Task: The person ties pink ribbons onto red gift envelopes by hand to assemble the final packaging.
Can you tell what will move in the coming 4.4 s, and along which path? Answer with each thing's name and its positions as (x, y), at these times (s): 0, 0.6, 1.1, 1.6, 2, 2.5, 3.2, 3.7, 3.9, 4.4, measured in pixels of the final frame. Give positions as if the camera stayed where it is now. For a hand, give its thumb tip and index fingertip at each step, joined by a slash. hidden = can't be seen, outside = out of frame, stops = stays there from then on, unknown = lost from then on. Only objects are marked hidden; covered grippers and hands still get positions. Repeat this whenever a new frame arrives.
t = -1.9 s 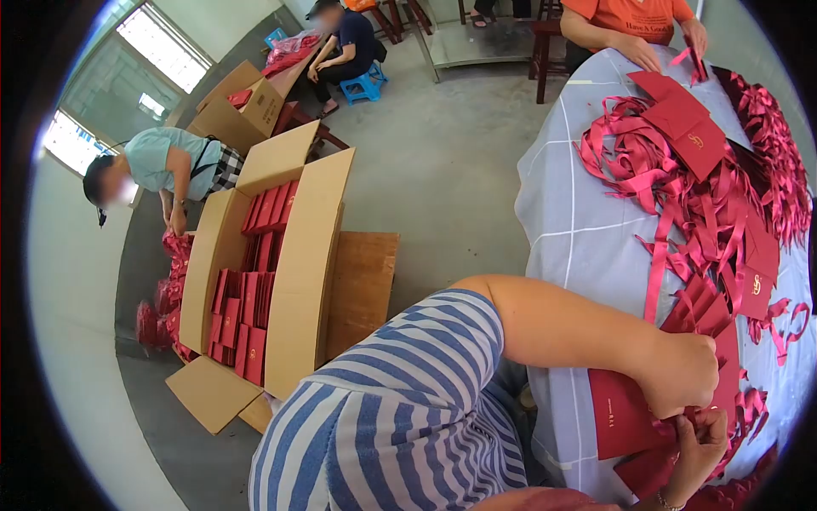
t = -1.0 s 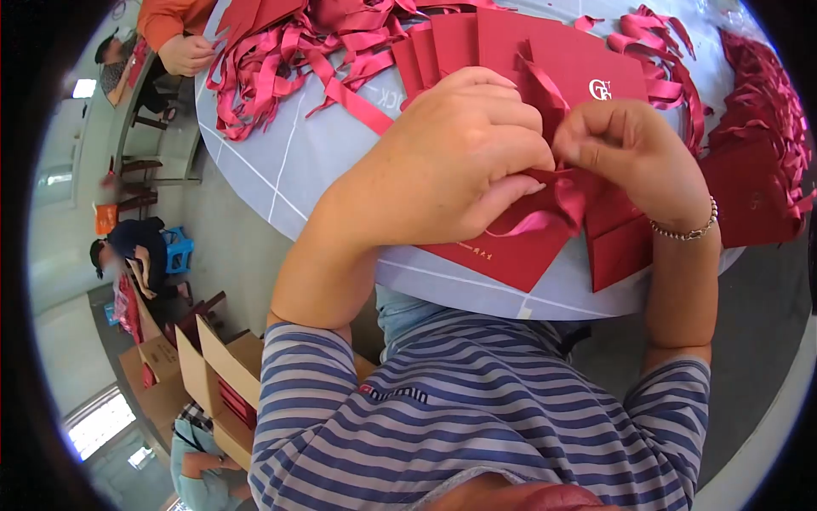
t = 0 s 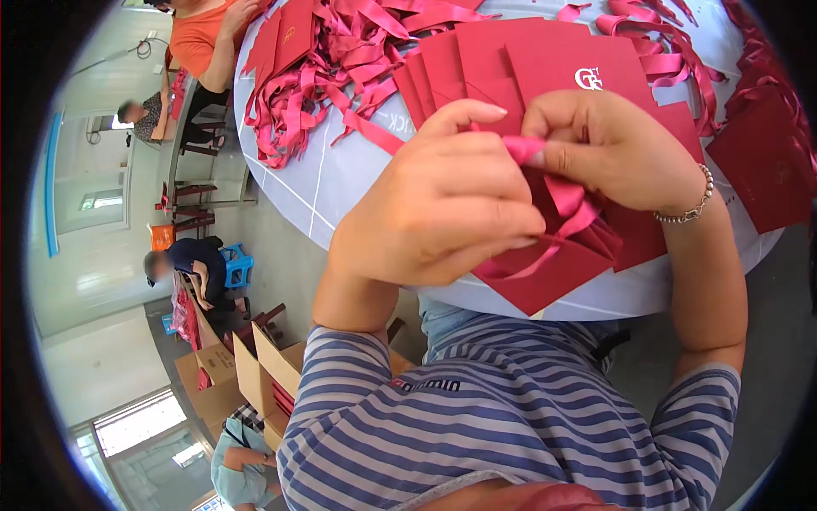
red gift bag with pink ribbon handles: (551, 262) (505, 207) (585, 106) (762, 169) (769, 183) stops
red gift bag with gold logo: (645, 230) (645, 230) (645, 230) (645, 230) (645, 230) (629, 189) (531, 201) (544, 188) (544, 191) (546, 178)
left hand: (524, 243)/(530, 227) (497, 155)/(498, 133) (451, 73)/(416, 14) (528, 131)/(526, 115) (527, 121)/(525, 110) (561, 178)/(554, 119) (519, 145)/(502, 114) (502, 145)/(500, 115) (503, 145)/(501, 131) (504, 132)/(491, 111)
right hand: (530, 157)/(534, 167) outside (660, 63)/(660, 48) (798, 221)/(804, 211) (694, 221)/(730, 197) (683, 229)/(686, 199) (563, 187)/(563, 88) (574, 96)/(583, 81) (664, 78)/(665, 72) (615, 100)/(616, 68)

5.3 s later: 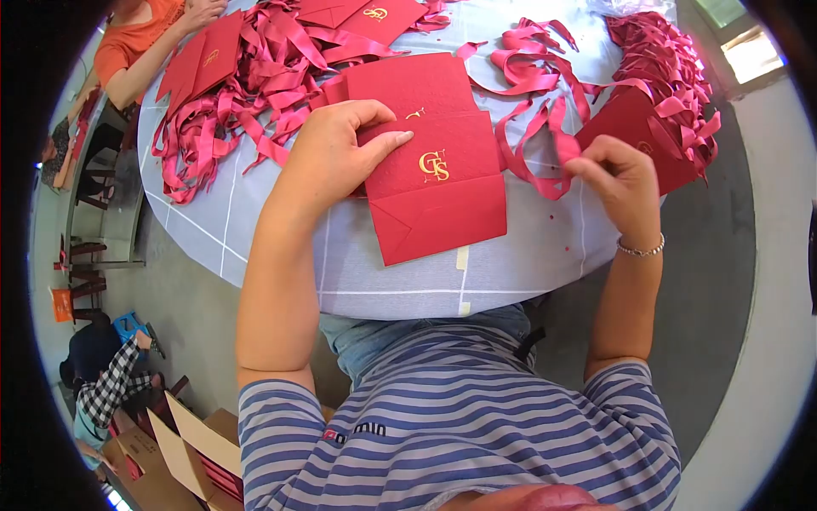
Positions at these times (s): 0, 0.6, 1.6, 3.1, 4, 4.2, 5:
red gift bag with gold logo: (434, 185) (436, 187) (435, 191) (433, 226) (451, 235) (453, 233) (466, 229)
pink satin ribbon: (543, 172) (455, 217) (452, 228) (501, 263) (593, 207) (595, 216) (546, 260)
left hand: (403, 137)/(389, 126) (406, 141)/(392, 129) (399, 129)/(395, 124) (402, 162)/(406, 140) (425, 163)/(421, 153) (428, 159)/(423, 149) (440, 183)/(454, 146)
right hand: (568, 164)/(579, 172) (547, 190)/(551, 180) (450, 298)/(424, 286) (428, 158)/(438, 153) (443, 159)/(444, 156) (440, 166)/(441, 163) (471, 163)/(489, 145)

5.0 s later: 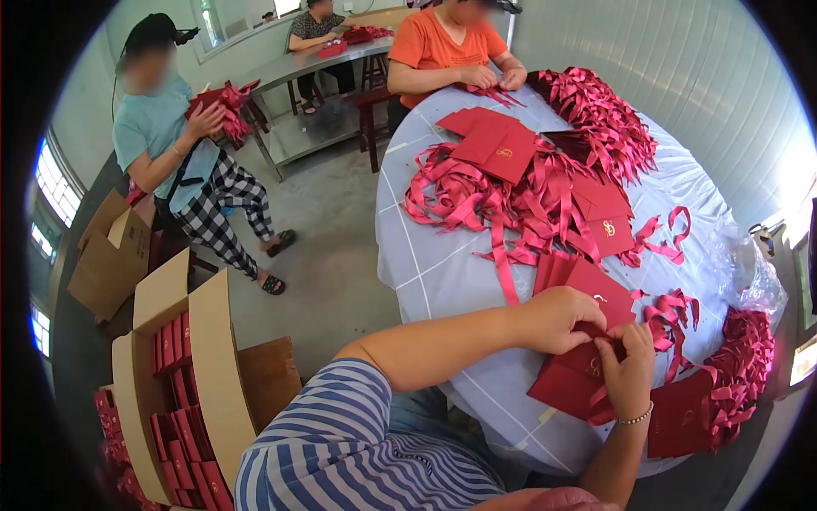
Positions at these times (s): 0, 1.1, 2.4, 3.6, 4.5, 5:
red gift bag with gold logo: (574, 370) (605, 366) (578, 374) (568, 338) (564, 347) (564, 349)
pink satin ribbon: (600, 406) (598, 399) (627, 361) (595, 325) (583, 329) (584, 328)
left hand: (583, 341)/(602, 329) (596, 335)/(611, 325) (600, 343)/(603, 328) (580, 319)/(584, 300) (586, 316)/(584, 305) (585, 316)/(589, 309)
right hand: (601, 342)/(615, 338) (611, 324)/(613, 329) (661, 361)/(658, 355) (611, 318)/(610, 313) (603, 320)/(603, 318) (602, 314)/(606, 314)

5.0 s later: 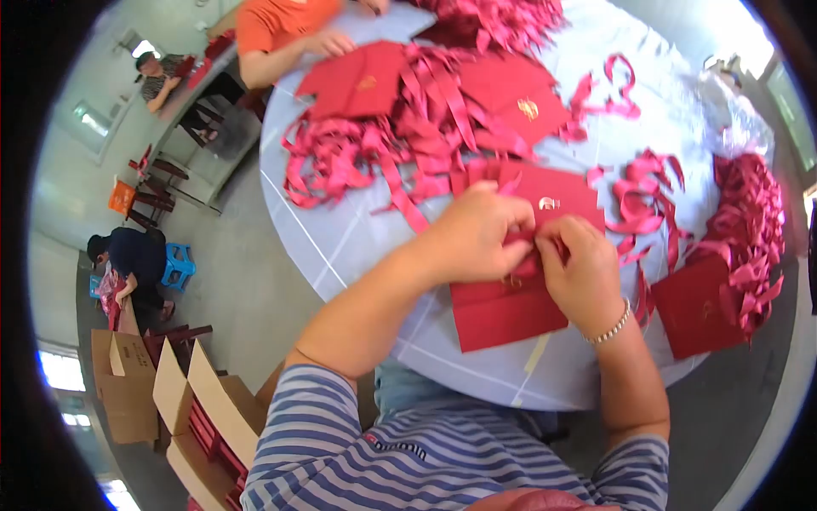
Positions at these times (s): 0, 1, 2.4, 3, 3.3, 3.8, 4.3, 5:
red gift bag with gold logo: (504, 300) (515, 304) (524, 325) (524, 350) (525, 324) (577, 277) (522, 315) (526, 317)
pink satin ribbon: (523, 266) (539, 283) (581, 251) (576, 257) (586, 229) (576, 150) (548, 244) (561, 237)
left hand: (522, 246)/(525, 235) (530, 276)/(529, 258) (535, 295)/(543, 290) (548, 314)/(547, 308) (551, 291)/(552, 282) (523, 234)/(544, 209) (468, 156)/(469, 142) (509, 287)/(516, 264)
right hand: (544, 238)/(550, 238) (558, 277)/(568, 262) (619, 202)/(600, 207) (594, 208)/(582, 223) (627, 196)/(614, 196) (596, 283)/(574, 254) (636, 264)/(641, 269) (656, 226)/(662, 216)

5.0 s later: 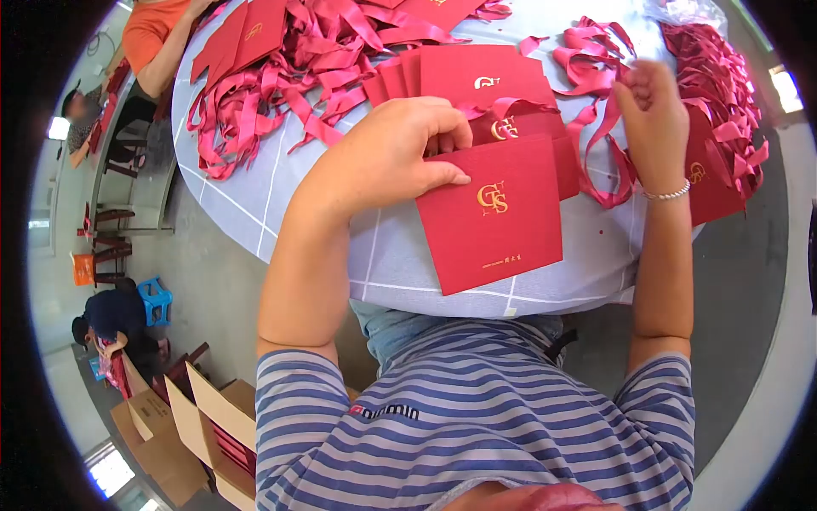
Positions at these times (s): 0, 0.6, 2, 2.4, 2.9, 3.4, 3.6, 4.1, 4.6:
red gift bag with gold logo: (492, 213) (496, 182) (486, 187) (485, 187) (484, 193) (480, 198) (480, 193) (496, 181) (520, 177)
pink satin ribbon: (504, 107) (498, 86) (499, 81) (500, 80) (506, 83) (506, 82) (505, 78) (486, 77) (494, 75)
pink satin ribbon: (597, 179) (553, 183) (602, 148) (603, 153) (606, 160) (607, 167) (608, 166) (617, 157) (554, 214)
left hand: (458, 179)/(456, 149) (445, 141)/(459, 113) (449, 141)/(458, 111) (453, 142)/(456, 113) (463, 144)/(466, 115) (456, 146)/(466, 117) (459, 144)/(469, 116) (464, 140)/(477, 111) (481, 144)/(501, 120)
right hand: (617, 81)/(622, 70) (512, 127)/(505, 117) (487, 146)/(481, 129) (486, 147)/(494, 144) (492, 144)/(505, 144) (487, 152)/(488, 145) (484, 147)/(487, 141) (496, 123)/(505, 109) (502, 109)/(509, 113)

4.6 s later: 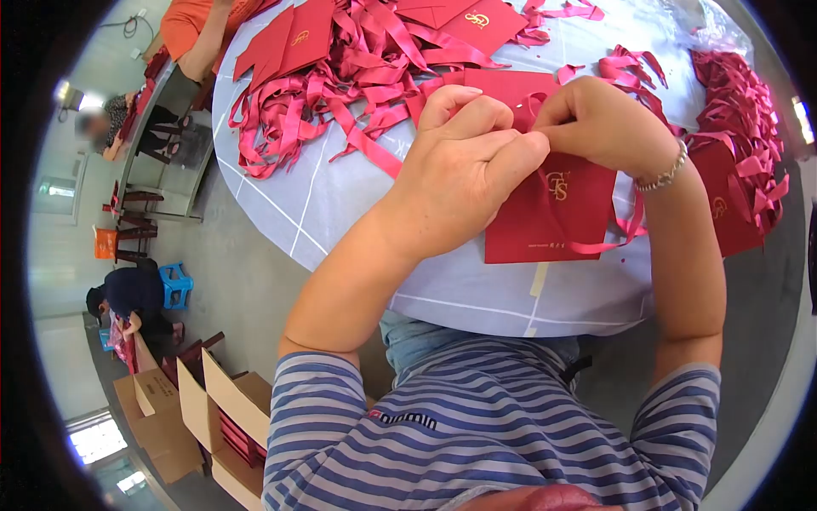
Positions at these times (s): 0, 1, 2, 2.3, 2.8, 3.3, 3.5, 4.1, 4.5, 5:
red gift bag with gold logo: (551, 204) (528, 225) (515, 236) (515, 238) (504, 247) (501, 251) (511, 250) (516, 234) (528, 243) (529, 245)
pink satin ribbon: (532, 105) (529, 113) (520, 134) (520, 130) (515, 124) (509, 124) (509, 124) (521, 126) (518, 133) (521, 134)
pink satin ribbon: (581, 243) (557, 199) (549, 247) (549, 238) (533, 237) (528, 242) (535, 243) (527, 244) (531, 252) (573, 157)
left hand: (517, 171)/(538, 150) (523, 138)/(518, 126) (521, 195)/(517, 166) (525, 193)/(519, 170) (520, 188)/(522, 174) (517, 185)/(521, 177) (519, 186)/(521, 179) (523, 200)/(533, 186) (526, 209)/(535, 204) (530, 213)/(535, 206)
right hand: (539, 139)/(545, 142) (633, 216)/(632, 197) (576, 196)/(573, 176) (563, 191)/(566, 183) (556, 194)/(558, 192) (547, 182)/(547, 180) (546, 175)/(549, 173) (559, 193)/(566, 167) (559, 187)/(580, 184) (586, 86)/(572, 111)

